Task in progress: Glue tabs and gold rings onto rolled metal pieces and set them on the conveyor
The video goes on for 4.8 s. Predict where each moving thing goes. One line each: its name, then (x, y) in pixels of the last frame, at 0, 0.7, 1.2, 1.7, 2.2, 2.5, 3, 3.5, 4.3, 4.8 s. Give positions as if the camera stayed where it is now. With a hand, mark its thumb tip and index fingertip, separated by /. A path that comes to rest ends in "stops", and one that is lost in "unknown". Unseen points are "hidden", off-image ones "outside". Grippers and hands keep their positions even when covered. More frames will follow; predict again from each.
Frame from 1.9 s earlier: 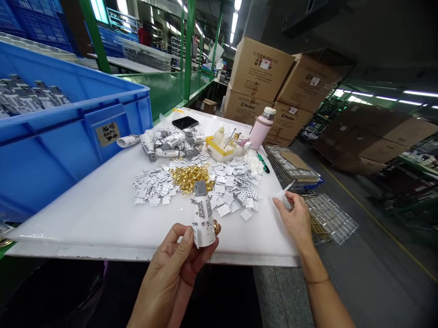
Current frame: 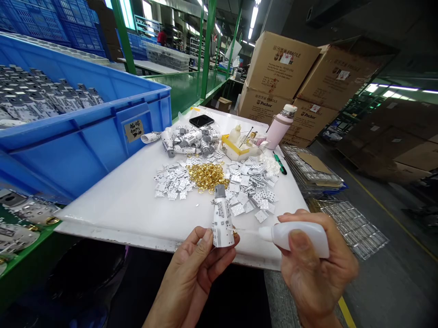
rolled white and grey metal piece: (222, 219) (223, 219) (221, 218) (171, 212) (139, 214) (137, 214) (140, 213) (173, 210) (173, 206) (186, 209)
white glue bottle: (298, 238) (303, 247) (315, 220) (289, 203) (283, 204) stops
small white patterned tab: hidden hidden hidden hidden hidden hidden (174, 198) (182, 219) (175, 222) (179, 235)
left hand: (215, 231)/(216, 235) (216, 228)/(221, 231) (213, 231)/(217, 234) (162, 228)/(167, 227) (133, 231)/(136, 228) (125, 231)/(136, 221) (130, 232)/(137, 226) (169, 227)/(173, 224) (169, 224)/(173, 232) (172, 226)/(173, 232)
right hand: (294, 228)/(282, 226) (297, 237)/(287, 233) (329, 212)/(310, 213) (281, 206)/(288, 198) (181, 199)/(182, 202) (187, 197)/(179, 201) (174, 198)/(178, 203) (192, 221)/(181, 217) (195, 233)/(175, 224) (188, 232)/(186, 219)

